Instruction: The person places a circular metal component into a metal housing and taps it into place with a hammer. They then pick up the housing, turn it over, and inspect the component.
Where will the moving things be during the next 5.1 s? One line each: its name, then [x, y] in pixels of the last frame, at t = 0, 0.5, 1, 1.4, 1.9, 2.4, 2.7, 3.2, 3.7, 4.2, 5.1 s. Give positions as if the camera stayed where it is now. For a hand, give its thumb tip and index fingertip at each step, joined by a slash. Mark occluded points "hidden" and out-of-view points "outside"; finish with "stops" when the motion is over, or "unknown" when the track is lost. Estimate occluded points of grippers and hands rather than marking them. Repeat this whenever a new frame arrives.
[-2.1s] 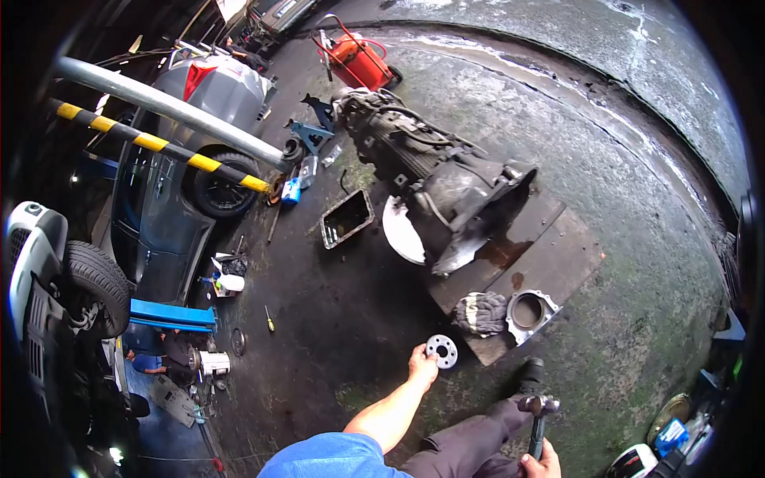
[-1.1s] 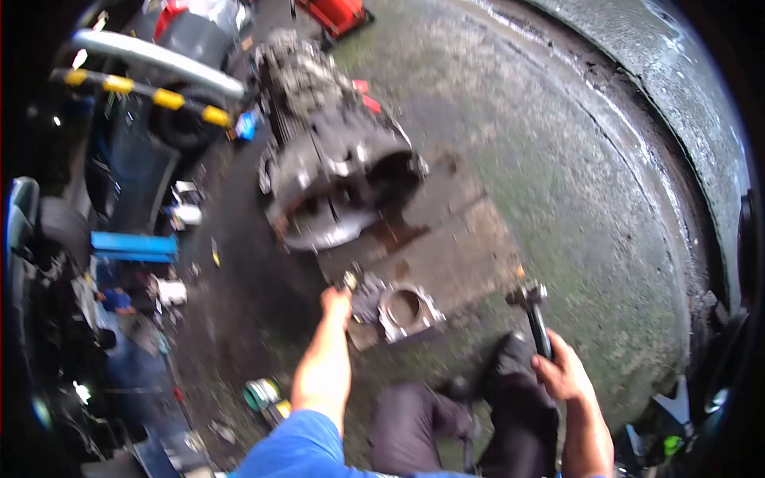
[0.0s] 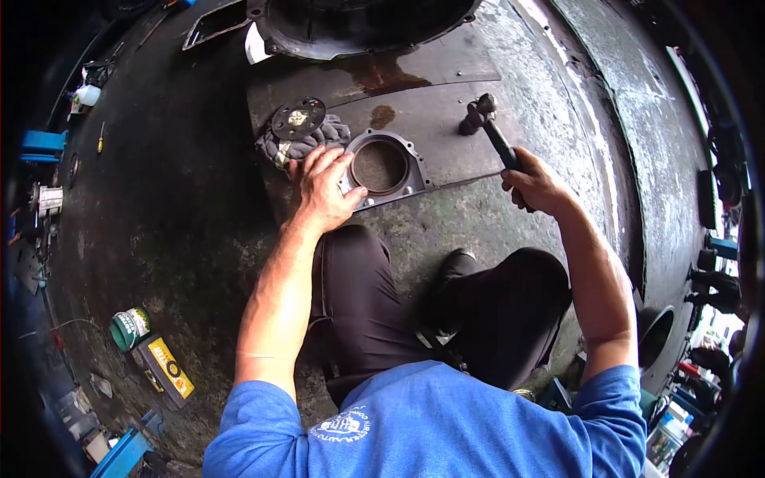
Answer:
ball-peen hammer: [496, 136] [489, 136] [411, 199] [412, 201] [417, 200] [448, 185] [452, 179] [443, 187] [422, 197] [401, 194] [408, 189]
left hand: [361, 195]/[349, 155] [369, 191]/[353, 148] [365, 187]/[353, 142] [366, 186]/[355, 142] [366, 188]/[354, 144] [365, 186]/[356, 141] [366, 186]/[357, 142] [366, 189]/[356, 143] [360, 180]/[355, 140] [359, 171]/[356, 143] [358, 171]/[357, 144]
right hand: [506, 175]/[504, 167] [509, 177]/[501, 131] [439, 243]/[419, 192] [440, 247]/[420, 196] [440, 246]/[424, 193] [463, 230]/[455, 178] [467, 229]/[460, 178] [463, 231]/[454, 179] [448, 243]/[431, 188] [434, 238]/[408, 188] [438, 239]/[415, 184]

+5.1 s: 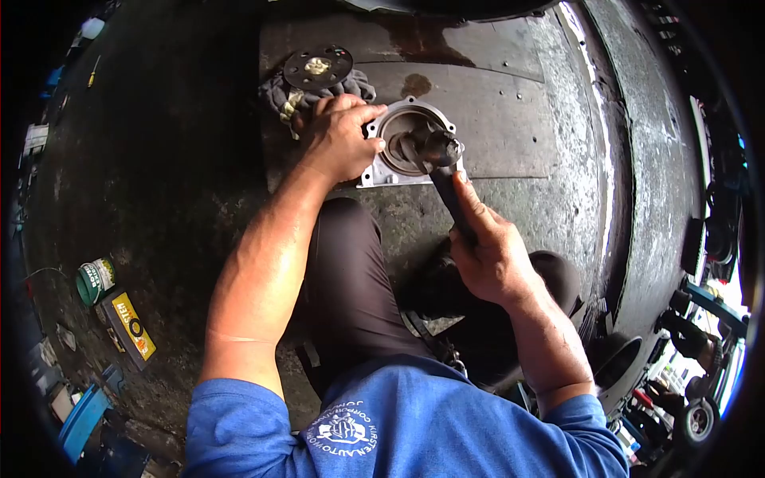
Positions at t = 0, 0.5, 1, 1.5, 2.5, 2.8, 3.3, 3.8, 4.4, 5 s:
ball-peen hammer: [443, 178] [462, 164] [546, 127] [553, 141] [548, 134] stops
round metal disc with holes: [317, 67] [317, 67] [323, 63] [386, 102] [417, 142] stops
left hand: [378, 142]/[382, 110] [375, 142]/[380, 107] [334, 95]/[321, 58] [392, 78]/[388, 87] [401, 174]/[415, 147] [401, 173]/[414, 148] [402, 174]/[414, 147] [397, 170]/[412, 145] stops
right hand: [464, 241]/[455, 175] [477, 225]/[476, 160] [543, 175]/[553, 129] [552, 183]/[556, 138] [550, 173]/[556, 127] stops

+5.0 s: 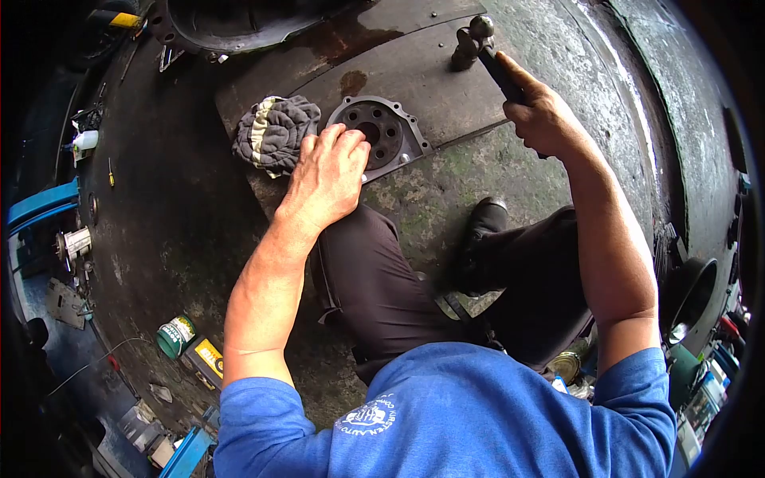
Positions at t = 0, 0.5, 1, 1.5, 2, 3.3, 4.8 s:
ball-peen hammer: [493, 65] [492, 64] [489, 65] [394, 167] [379, 176] [404, 125] [415, 104]
left hand: [355, 167]/[366, 144] [328, 146]/[338, 116] [340, 159]/[350, 124] [336, 162]/[351, 118] [335, 160]/[352, 117] [336, 156]/[341, 116] [357, 162]/[335, 128]
right hand: [515, 104]/[499, 50] [512, 109]/[500, 60] [508, 110]/[498, 60] [441, 221]/[394, 165] [430, 226]/[381, 176] [442, 191]/[416, 122] [450, 172]/[430, 108]

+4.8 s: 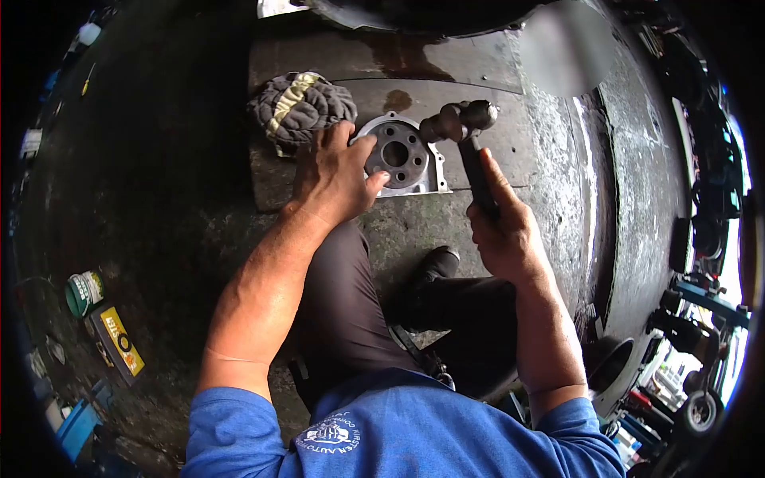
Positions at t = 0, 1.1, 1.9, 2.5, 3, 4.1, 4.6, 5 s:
ball-peen hammer: [471, 151] [481, 163] [468, 145] [433, 141] [434, 148] [433, 204] [444, 195] [447, 191]
left hand: [382, 175]/[376, 134] [403, 181]/[393, 128] [398, 181]/[382, 128] [390, 183]/[373, 136] [390, 184]/[374, 134] [375, 170]/[371, 131] [374, 172]/[373, 132] [388, 181]/[383, 127]
right hand: [478, 216]/[480, 159] [484, 221]/[494, 163] [472, 209]/[477, 147] [451, 198]/[445, 144] [457, 212]/[443, 151] [446, 257]/[450, 197] [451, 247]/[459, 189] [458, 238]/[461, 186]

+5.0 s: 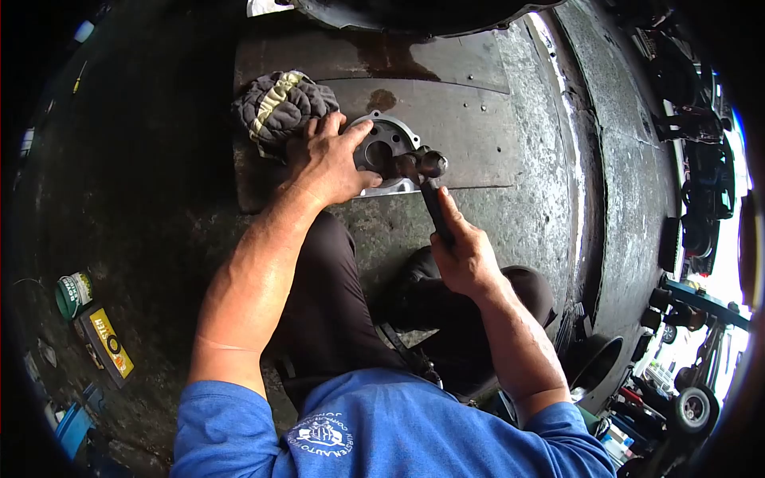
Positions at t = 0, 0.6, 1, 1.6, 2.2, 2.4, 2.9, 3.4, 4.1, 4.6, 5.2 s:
ball-peen hammer: [430, 191] [445, 162] [373, 142] [360, 153] [351, 167] [356, 167] [435, 137] [425, 125] [430, 163] [399, 197] [523, 148]
left hand: [371, 181]/[366, 126] [372, 178]/[363, 129] [362, 203]/[347, 157] [362, 201]/[350, 156] [368, 202]/[357, 178] [368, 201]/[359, 178] [376, 201]/[367, 167] [375, 201]/[368, 164] [375, 198]/[370, 163] [375, 200]/[342, 120] [375, 202]/[388, 163]
right hand: [441, 238]/[444, 186] [454, 222]/[458, 163] [421, 198]/[408, 145] [417, 212]/[401, 150] [412, 221]/[391, 161] [411, 224]/[393, 164] [450, 196]/[450, 141] [444, 189]/[439, 131] [445, 223]/[441, 169] [423, 243]/[414, 188] [483, 174]/[478, 130]

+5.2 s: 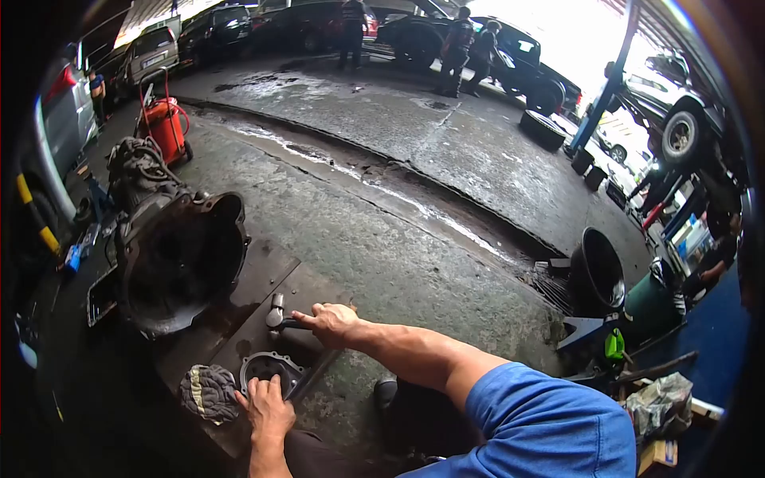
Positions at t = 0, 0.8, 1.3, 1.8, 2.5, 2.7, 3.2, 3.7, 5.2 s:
round metal disc with holes: [267, 375] [212, 387] [202, 385] [202, 385] [202, 385] [202, 385] [202, 385] [202, 385] hidden
aluminium housing with ring seal: [271, 379] [271, 379] [266, 375] [227, 355] [202, 367] [215, 376] [223, 384] [212, 367] [180, 383]
left hand: [289, 403]/[274, 379] [256, 400]/[219, 385] [273, 412]/[260, 410] [230, 398]/[214, 398] [205, 420]/[170, 408] [224, 410]/[177, 394] [157, 382]/[173, 375] [148, 376]/[173, 359] [145, 420]/[168, 344]
right hand: [321, 333]/[294, 314] [306, 340]/[295, 326] [299, 376]/[296, 362] [261, 341]/[256, 337] [241, 352]/[232, 341] [247, 340]/[250, 347] [241, 343]/[226, 338] [237, 332]/[229, 342] [235, 329]/[230, 327]

